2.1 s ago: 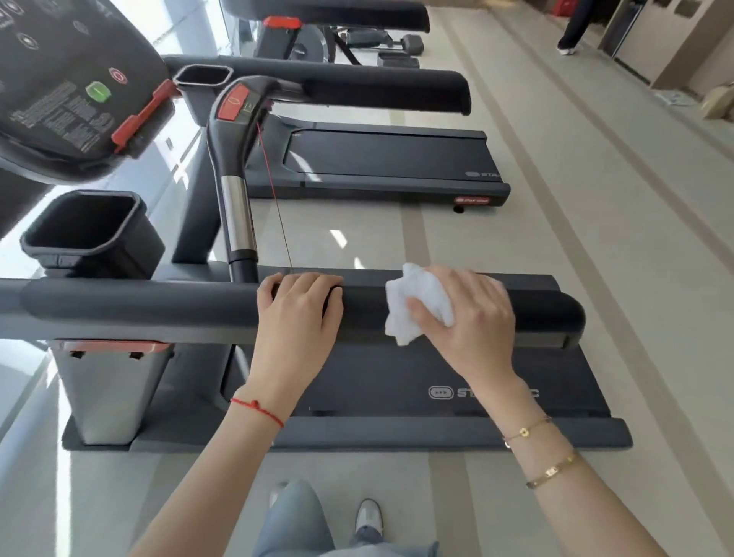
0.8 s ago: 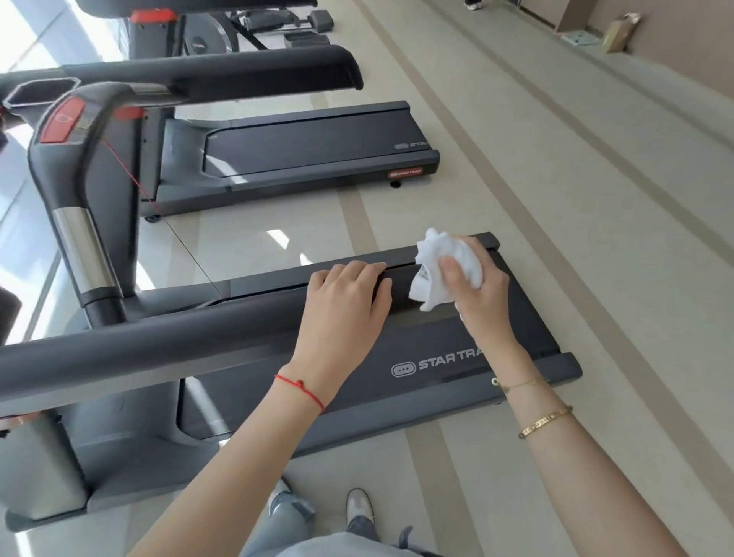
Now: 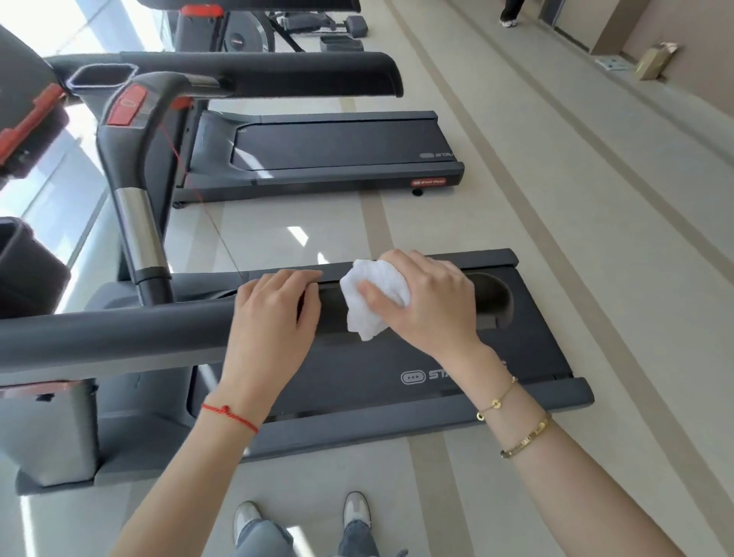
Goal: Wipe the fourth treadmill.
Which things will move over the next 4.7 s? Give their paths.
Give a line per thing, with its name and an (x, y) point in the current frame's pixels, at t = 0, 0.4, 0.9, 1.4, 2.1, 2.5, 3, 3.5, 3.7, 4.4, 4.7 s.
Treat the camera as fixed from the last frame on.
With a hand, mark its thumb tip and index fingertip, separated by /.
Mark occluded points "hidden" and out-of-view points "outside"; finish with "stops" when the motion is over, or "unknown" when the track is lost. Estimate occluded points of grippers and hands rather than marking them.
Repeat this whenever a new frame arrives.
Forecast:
white cleaning cloth: (373, 296) (246, 317) (23, 338) outside outside outside (5, 230) outside (5, 220) outside outside
left hand: (305, 289)/(316, 280) (158, 309)/(171, 295) outside outside outside outside outside outside outside outside outside
right hand: (364, 277)/(388, 273) (231, 305)/(256, 282) outside/(48, 297) outside outside outside outside/(18, 199) outside/(13, 214) outside/(30, 192) outside outside

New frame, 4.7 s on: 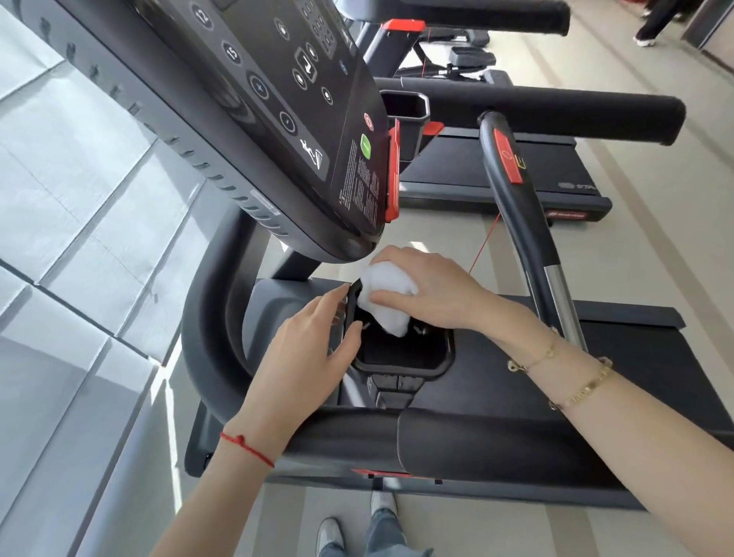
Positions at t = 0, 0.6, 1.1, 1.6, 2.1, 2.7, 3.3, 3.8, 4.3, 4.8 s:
white cleaning cloth: (387, 295) (424, 322) (421, 301) (414, 296) (421, 310) (427, 329) (416, 302) (414, 302) (418, 312) (421, 328)
right hand: (370, 291)/(371, 265) (414, 315)/(439, 289) (409, 304)/(427, 266) (396, 300)/(402, 269) (416, 291)/(423, 268) (423, 322)/(452, 287) (405, 297)/(414, 257) (404, 299)/(399, 265) (414, 307)/(433, 268) (418, 325)/(447, 281)

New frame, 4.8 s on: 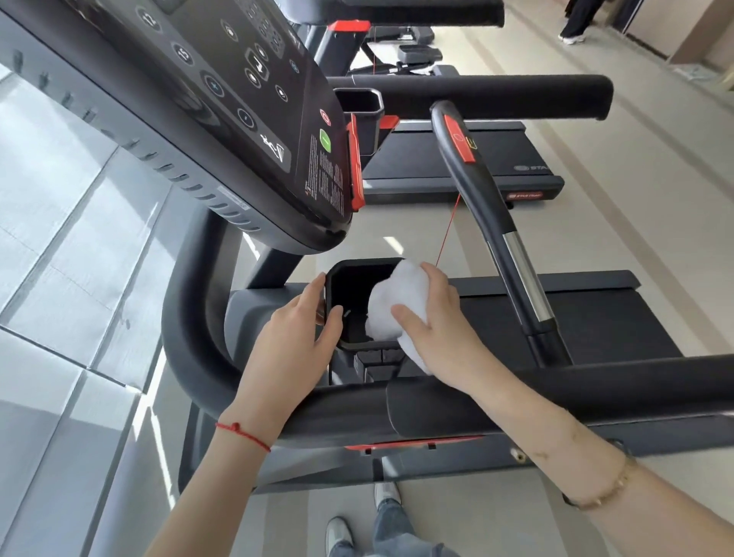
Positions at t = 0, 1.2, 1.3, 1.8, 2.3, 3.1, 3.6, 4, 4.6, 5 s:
white cleaning cloth: (398, 304) (381, 285) (358, 281) (396, 294) (400, 340) (372, 357) (366, 285) (361, 272) (371, 271) (402, 272)
left hand: (339, 306)/(326, 267) (339, 305)/(325, 263) (339, 306)/(325, 264) (339, 305)/(326, 266) (318, 307)/(328, 280) (311, 317)/(319, 294) (339, 305)/(325, 272) stops
right hand: (395, 301)/(417, 258) (374, 280)/(367, 245) (352, 278)/(341, 245) (390, 283)/(410, 247) (399, 342)/(379, 295) (367, 363)/(363, 326) (365, 286)/(354, 240) (361, 277)/(350, 239) (368, 272)/(366, 235) (397, 260)/(419, 244)

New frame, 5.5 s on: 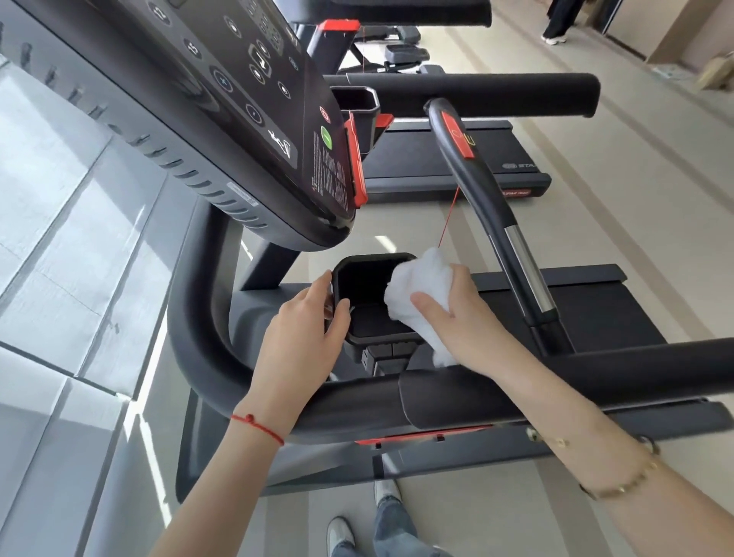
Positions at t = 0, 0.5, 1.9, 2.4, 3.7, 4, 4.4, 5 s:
white cleaning cloth: (419, 294) (363, 270) (406, 279) (373, 269) (413, 280) (413, 330) (396, 353) (372, 259)
right hand: (415, 290)/(436, 266) (357, 267)/(357, 230) (401, 264)/(422, 247) (369, 265)/(371, 229) (411, 269)/(412, 241) (416, 343)/(394, 301) (399, 360)/(387, 328) (376, 265)/(370, 224)

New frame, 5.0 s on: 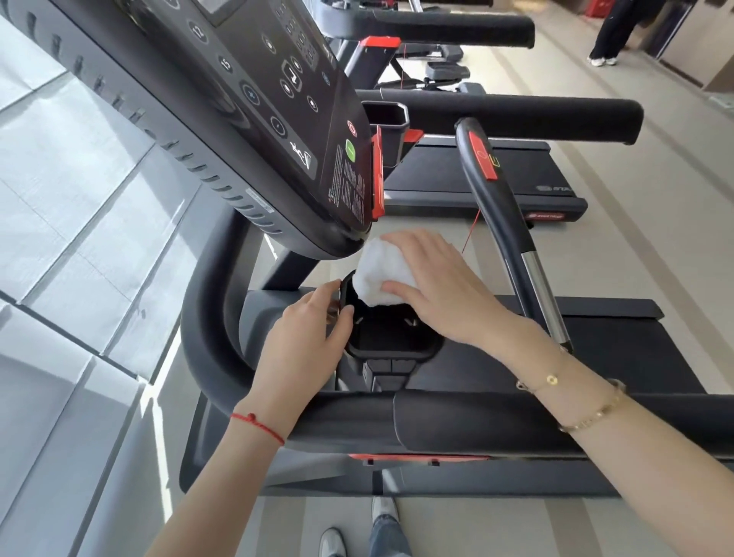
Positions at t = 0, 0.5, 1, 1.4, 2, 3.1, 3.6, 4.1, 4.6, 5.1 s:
white cleaning cloth: (381, 273) (371, 284) (366, 284) (410, 291) (414, 300) (405, 290) (411, 305) (359, 285) (375, 287) (414, 308)
left hand: (349, 305)/(342, 277) (352, 303)/(345, 279) (351, 304)/(343, 278) (352, 305)/(344, 278) (353, 306)/(345, 278) (352, 306)/(346, 277) (350, 307)/(344, 279) (352, 309)/(349, 292) (354, 308)/(344, 277) (353, 307)/(345, 277)
right hand: (384, 279)/(383, 238) (370, 286)/(367, 255) (362, 286)/(359, 257) (403, 282)/(422, 264) (411, 298)/(435, 269) (402, 290)/(412, 255) (409, 307)/(433, 268) (360, 293)/(350, 259) (374, 288)/(366, 259) (409, 306)/(433, 272)

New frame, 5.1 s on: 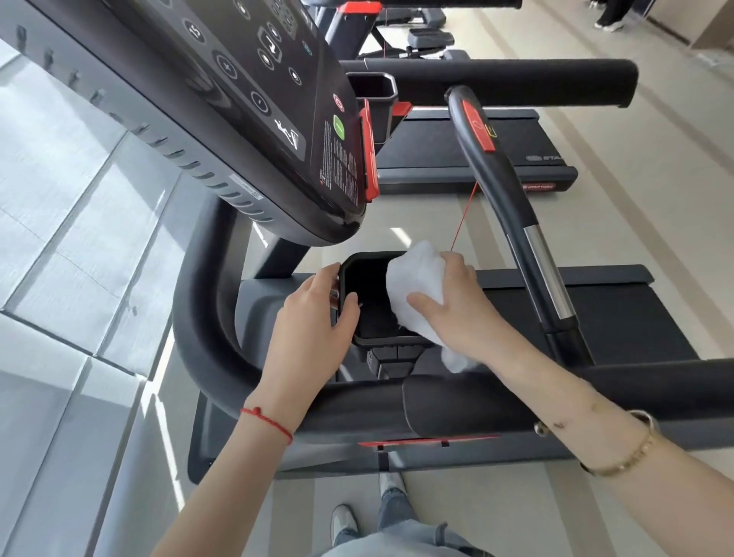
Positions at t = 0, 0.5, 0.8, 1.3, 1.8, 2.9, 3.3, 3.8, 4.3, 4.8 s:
white cleaning cloth: (415, 289) (396, 273) (381, 271) (402, 271) (404, 264) (385, 258) (390, 267) (390, 265) (428, 306) (496, 405)
left hand: (352, 293)/(342, 262) (351, 293)/(339, 261) (351, 292)/(342, 262) (351, 292)/(339, 261) (348, 290)/(340, 260) (339, 281)/(343, 259) (346, 290)/(339, 260) (347, 290)/(338, 261) (353, 301)/(336, 260) (393, 351)/(413, 311)
right hand: (410, 288)/(433, 251) (398, 272)/(400, 231) (379, 271)/(370, 238) (401, 275)/(410, 236) (399, 260)/(407, 229) (387, 273)/(385, 232) (396, 271)/(389, 236) (387, 265)/(393, 238) (419, 307)/(445, 288) (478, 417)/(529, 352)

